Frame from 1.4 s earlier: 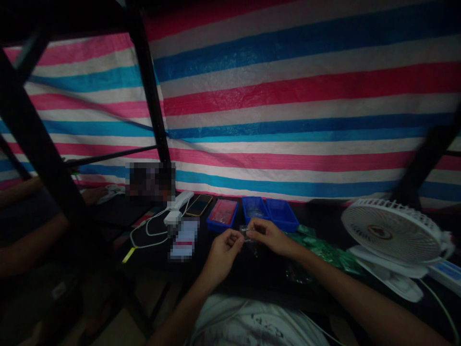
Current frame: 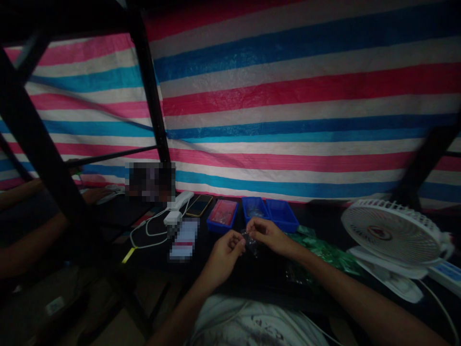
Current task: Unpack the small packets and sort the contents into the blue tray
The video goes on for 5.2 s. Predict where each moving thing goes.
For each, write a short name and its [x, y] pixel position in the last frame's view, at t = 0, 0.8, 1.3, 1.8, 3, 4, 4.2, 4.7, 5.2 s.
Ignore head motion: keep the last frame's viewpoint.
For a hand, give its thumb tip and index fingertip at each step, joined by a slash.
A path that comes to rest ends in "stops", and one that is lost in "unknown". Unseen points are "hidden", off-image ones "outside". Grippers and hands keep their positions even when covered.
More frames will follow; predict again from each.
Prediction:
left hand: [245, 241]/[245, 244] [244, 238]/[242, 241] [244, 236]/[244, 238] [243, 235]/[241, 235] [246, 242]/[244, 237] [243, 238]/[244, 236] [244, 239]/[241, 231] stops
right hand: [248, 234]/[249, 234] [247, 235]/[251, 236] [246, 239]/[248, 239] [247, 232]/[241, 233] [248, 231]/[248, 227] [245, 246]/[246, 239] [246, 243]/[249, 239] [246, 243]/[249, 238] [247, 236]/[248, 236]

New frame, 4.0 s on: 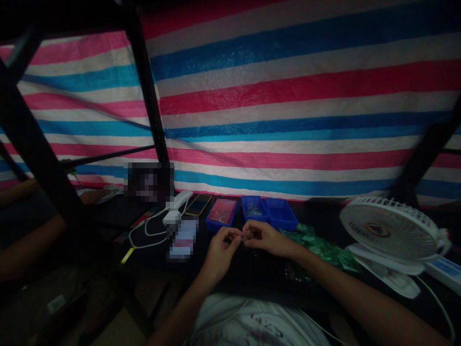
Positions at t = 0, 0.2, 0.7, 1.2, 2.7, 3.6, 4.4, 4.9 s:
right hand: [244, 246]/[245, 238] [245, 242]/[248, 238] [245, 242]/[248, 237] [246, 235]/[247, 236] [246, 237]/[248, 236] [245, 241]/[247, 237] [245, 234]/[246, 234] [245, 235]/[247, 235]

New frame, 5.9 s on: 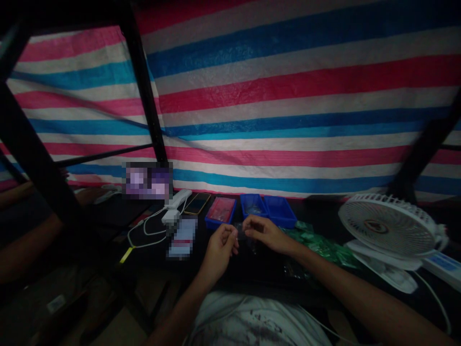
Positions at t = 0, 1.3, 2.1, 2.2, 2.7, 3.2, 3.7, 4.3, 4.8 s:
small clear plastic packet: [241, 232] [241, 228] [243, 227] [243, 229] [242, 229] [243, 228] [247, 218] hidden hidden
right hand: [244, 233]/[245, 232] [246, 226]/[244, 228] [245, 232]/[243, 220] [245, 232]/[243, 221] [245, 229]/[242, 229] [246, 224]/[246, 228] [251, 217]/[251, 215] [252, 217]/[250, 218] [248, 254]/[243, 242]

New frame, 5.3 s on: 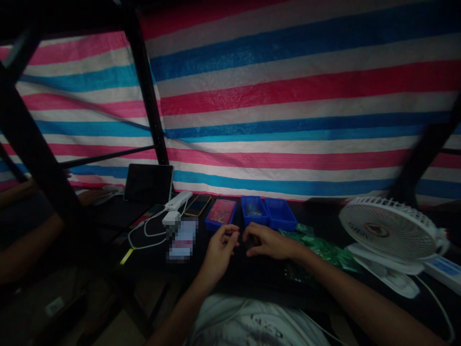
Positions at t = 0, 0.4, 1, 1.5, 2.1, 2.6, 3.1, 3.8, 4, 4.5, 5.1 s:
small clear plastic packet: hidden hidden [246, 240] [242, 225] [244, 232] [243, 232] [246, 234] [243, 232] [244, 232] stops
right hand: [248, 256]/[245, 243] [247, 252]/[248, 248] [246, 241]/[248, 244] [249, 226]/[249, 227] [245, 237]/[245, 225] [248, 229]/[242, 228] [247, 228]/[247, 228] [246, 230]/[242, 230] [247, 228]/[242, 227] [248, 224]/[241, 223] [248, 225]/[245, 225]

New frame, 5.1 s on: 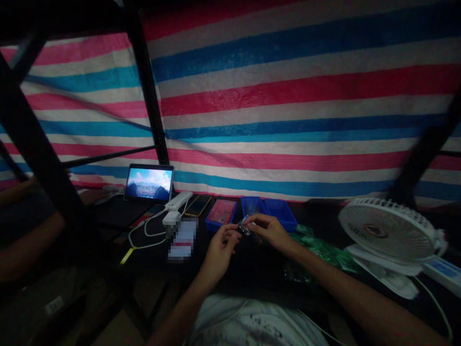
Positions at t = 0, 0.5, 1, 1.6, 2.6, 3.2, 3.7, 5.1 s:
right hand: [248, 226]/[244, 225] [247, 229]/[246, 229] [250, 221]/[245, 228] [246, 234]/[245, 232] [245, 237]/[242, 221] [247, 228]/[243, 232] [245, 234]/[246, 232] [252, 228]/[254, 231]

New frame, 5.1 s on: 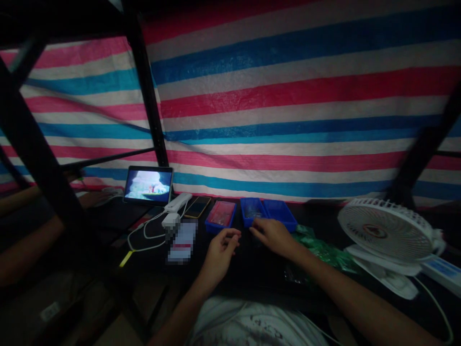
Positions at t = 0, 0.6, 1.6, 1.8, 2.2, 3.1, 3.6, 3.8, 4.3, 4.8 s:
small clear plastic packet: hidden [253, 221] [242, 237] stops
left hand: [239, 236]/[241, 234] [238, 235]/[240, 234] [241, 236]/[241, 236] [241, 236]/[240, 236] [240, 237]/[237, 244] [243, 239]/[241, 239] stops
right hand: [252, 229]/[254, 232] [252, 231]/[253, 233] [244, 242]/[248, 238] [245, 239]/[248, 236] [245, 237]/[246, 237] stops

